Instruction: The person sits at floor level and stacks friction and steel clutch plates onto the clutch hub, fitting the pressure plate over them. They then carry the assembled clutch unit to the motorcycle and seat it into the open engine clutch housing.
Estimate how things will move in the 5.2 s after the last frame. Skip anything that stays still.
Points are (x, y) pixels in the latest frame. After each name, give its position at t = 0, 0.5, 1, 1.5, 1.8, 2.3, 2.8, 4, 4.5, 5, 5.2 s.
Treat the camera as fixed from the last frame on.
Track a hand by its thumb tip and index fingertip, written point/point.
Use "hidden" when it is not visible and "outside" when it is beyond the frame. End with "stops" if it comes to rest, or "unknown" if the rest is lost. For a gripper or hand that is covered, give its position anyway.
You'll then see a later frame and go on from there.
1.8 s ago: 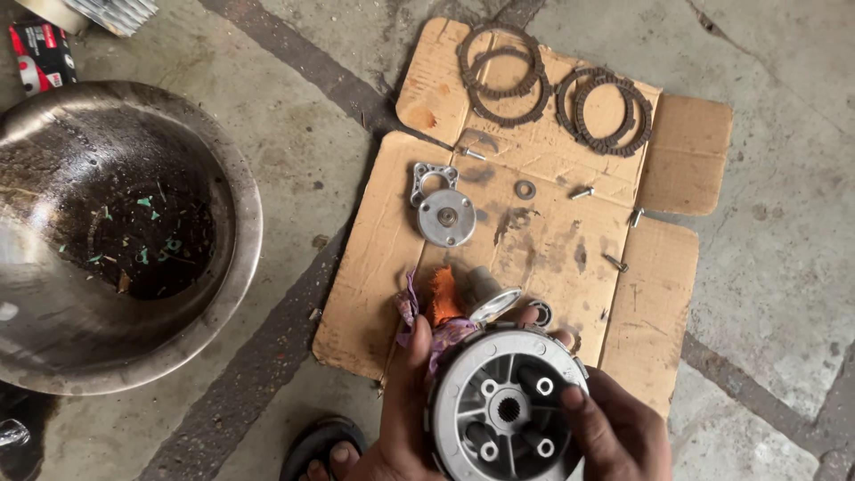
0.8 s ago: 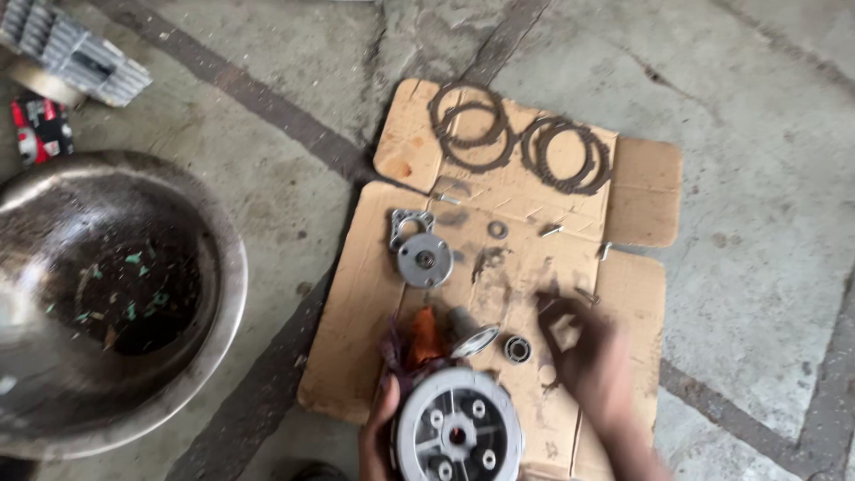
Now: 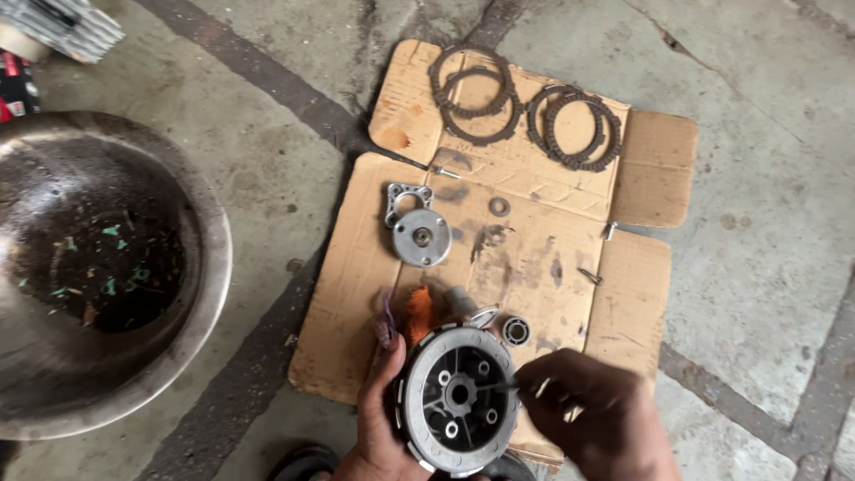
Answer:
round metal clutch hub assembly with plates: (458, 395) (467, 409) (472, 412) (471, 411) (473, 418) (478, 420) (481, 423) (485, 433) (482, 438) (474, 434) (469, 433)
long silver hex bolt: (500, 386) (511, 390) (519, 390) (520, 389) (521, 390) (522, 393) (518, 394) (529, 402) (536, 414) (522, 411) (516, 410)
left hand: (393, 340)/(456, 329) (416, 354)/(472, 347) (420, 354)/(481, 343) (417, 354)/(483, 338) (417, 357)/(484, 340) (415, 356)/(488, 337) (425, 365)/(495, 347) (426, 368)/(499, 348) (431, 382)/(499, 357) (424, 379)/(481, 368) (430, 398)/(472, 368)
right hand: (534, 396)/(527, 373) (511, 399)/(513, 373) (532, 412)/(522, 367) (528, 404)/(527, 375) (521, 391)/(532, 382) (534, 407)/(539, 376) (536, 391)/(543, 413) (551, 419)/(574, 431) (546, 423)/(563, 418) (533, 415)/(551, 429) (533, 416)/(549, 430)

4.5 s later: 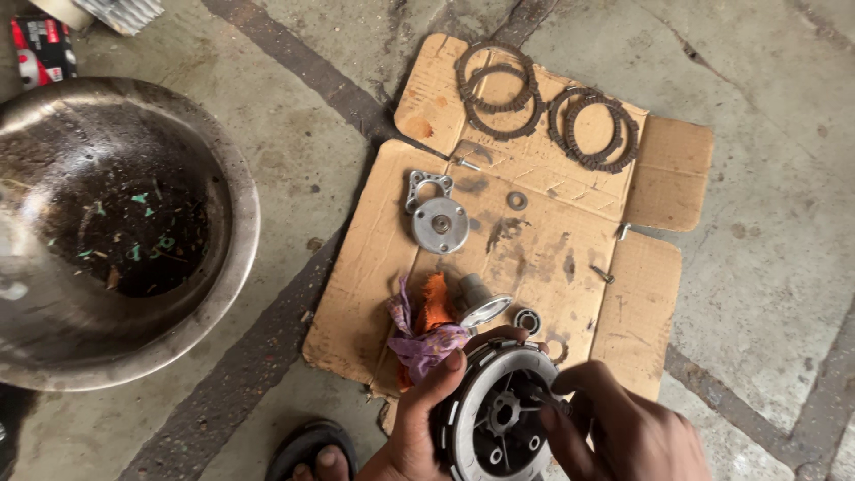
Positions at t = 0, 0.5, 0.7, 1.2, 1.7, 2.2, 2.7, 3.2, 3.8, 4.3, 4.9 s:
round metal clutch hub assembly with plates: (497, 412) (486, 412) (483, 409) (481, 405) (475, 390) (456, 383) (464, 387) (474, 392) (472, 387) (473, 386) (475, 396)
long silver hex bolt: (545, 398) (531, 395) (526, 394) (525, 392) (520, 371) (494, 355) (503, 357) (519, 366) (515, 363) (519, 366) (523, 379)
long silver hex bolt: (623, 231) (623, 231) (623, 231) (623, 231) (626, 222) (595, 330) (511, 433) (493, 433) (489, 426) (490, 433) (492, 441)
left hand: (452, 355)/(515, 339) (441, 355)/(494, 352) (448, 371)/(486, 349) (434, 347)/(492, 339) (423, 330)/(486, 320) (396, 323)/(463, 311) (411, 333)/(461, 315) (425, 339)/(475, 319) (431, 340)/(480, 313) (431, 338)/(484, 311) (439, 345)/(484, 323)
right hand: (555, 408)/(571, 404) (541, 400)/(558, 415) (542, 400)/(557, 414) (613, 294)/(608, 285) (616, 225)/(628, 213) (616, 333)/(609, 322) (518, 434)/(548, 428) (503, 447)/(523, 437) (494, 444)/(515, 435) (501, 439)/(514, 431) (498, 451)/(514, 433)

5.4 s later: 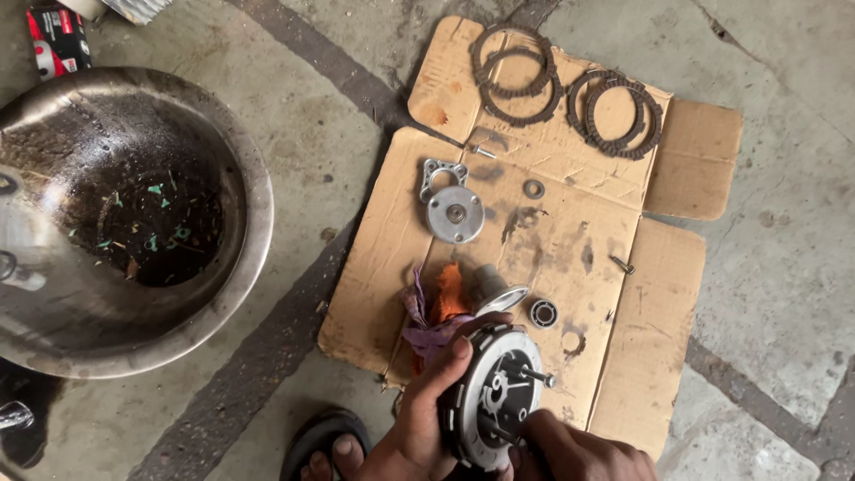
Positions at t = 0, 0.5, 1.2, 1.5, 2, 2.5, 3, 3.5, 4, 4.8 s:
round metal clutch hub assembly with plates: (493, 394) (489, 391) (493, 396) (490, 394) (490, 397) (499, 395) (538, 391) (509, 387) (294, 418) hidden
left hand: (458, 339)/(502, 324) (453, 336)/(496, 323) (461, 339)/(504, 325) (453, 339)/(500, 325) (454, 339)/(499, 328) (465, 322)/(502, 341) (520, 423)/(496, 394) (502, 404)/(482, 373) (327, 459)/(311, 473) unknown
right hand: (510, 444)/(522, 427) (516, 445)/(524, 428) (511, 453)/(520, 429) (511, 446)/(515, 423) (517, 429)/(521, 416) (545, 404)/(545, 386) (565, 405)/(581, 388) (552, 387)/(550, 378) (411, 409)/(404, 383) outside

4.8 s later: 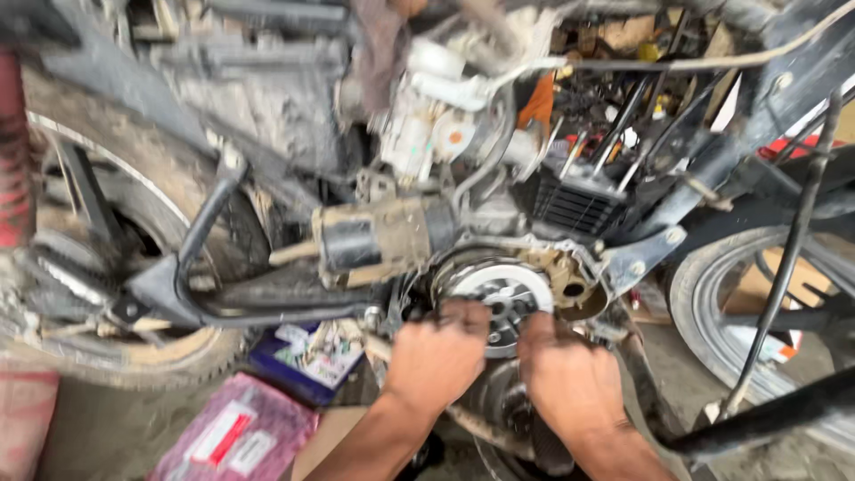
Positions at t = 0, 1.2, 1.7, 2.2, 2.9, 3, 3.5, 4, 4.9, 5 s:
round metal clutch hub assembly with plates: (497, 307) (464, 365) (494, 374) (492, 318) (493, 310) stops
left hand: (466, 330)/(462, 309) (447, 382)/(436, 387) (464, 402)/(460, 400) (465, 344)/(466, 342) (463, 334)/(465, 325) (461, 333)/(463, 325) (459, 332)/(461, 325) (458, 332)/(461, 326) (463, 334)/(463, 331) (465, 332)/(464, 328)
right hand: (531, 340)/(539, 335) (490, 394)/(503, 383) (526, 388)/(534, 389) (515, 349)/(523, 353) (508, 339)/(504, 347) (507, 338)/(503, 347) (505, 339)/(510, 341) (506, 337)/(514, 337) stops

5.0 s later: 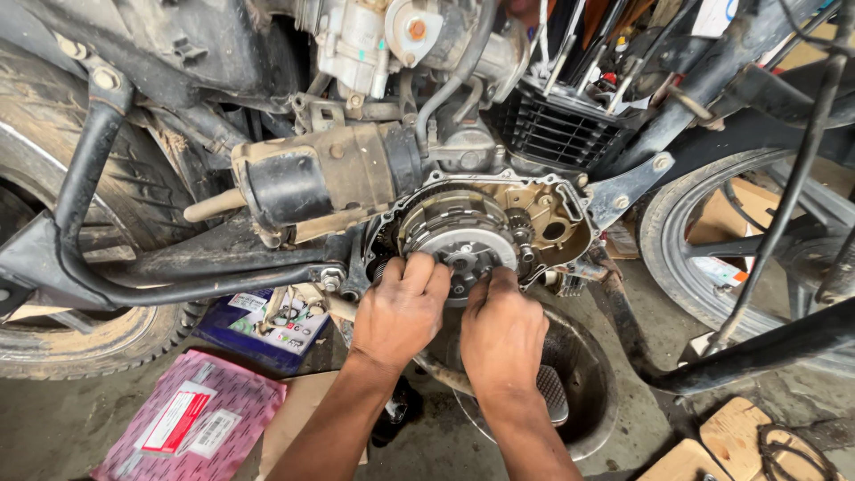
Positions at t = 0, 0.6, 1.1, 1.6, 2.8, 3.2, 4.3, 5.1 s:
round metal clutch hub assembly with plates: (462, 257) (462, 255) (462, 257) (452, 310) (490, 439) (482, 431) (561, 423) (533, 390)
long silver hex bolt: hidden hidden hidden hidden hidden (518, 390) (629, 382) (596, 353)
long silver hex bolt: hidden hidden hidden (465, 365) (519, 465) (510, 454) (613, 453) (551, 410)
left hand: (436, 283)/(434, 279) (432, 283)/(432, 279) (442, 284)/(429, 293) (432, 387)/(369, 317) (377, 385)/(461, 347) (383, 377)/(466, 343) (507, 459)/(484, 382) (466, 397)/(456, 358)
right hand: (486, 278)/(491, 286) (485, 280)/(483, 289) (487, 279)/(497, 277) (491, 288)/(498, 285) outside/(448, 361) (521, 423)/(508, 320) (587, 367)/(573, 332) (555, 342)/(556, 315)

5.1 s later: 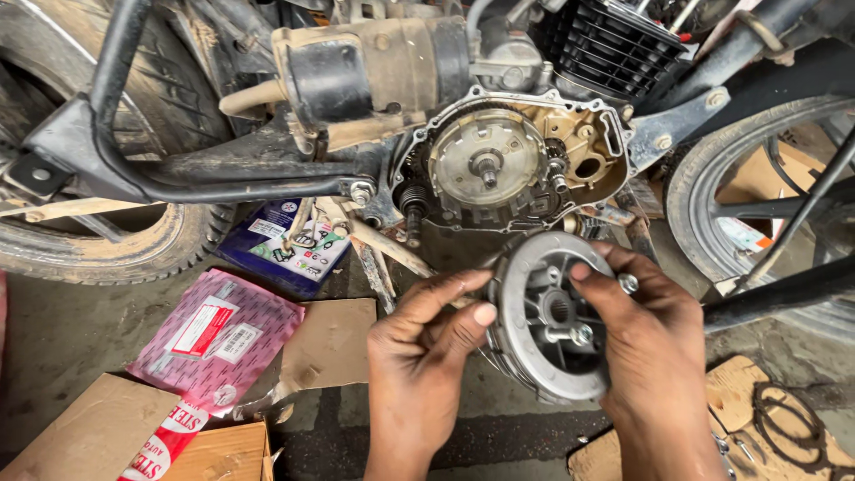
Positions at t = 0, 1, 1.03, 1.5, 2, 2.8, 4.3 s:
round metal clutch hub assembly with plates: (554, 315) (499, 272) (501, 267) (497, 202) (486, 212) (511, 207) (644, 144)
long silver hex bolt: (624, 283) (540, 263) (544, 261) (534, 230) (519, 238) hidden hidden
long silver hex bolt: (570, 334) (481, 295) (483, 293) (479, 223) (468, 243) (491, 236) (632, 188)
left hand: (490, 315)/(483, 278) (451, 271)/(467, 274) (452, 268)/(463, 269) (482, 178)/(468, 164) (465, 216)/(447, 197) (479, 224)/(501, 252) (481, 167)/(500, 174)
right hand: (581, 272)/(583, 249) (552, 249)/(544, 215) (553, 245)/(545, 215) (540, 212)/(530, 212) (534, 226)/(513, 257) (544, 205)/(529, 220) (685, 126)/(666, 147)

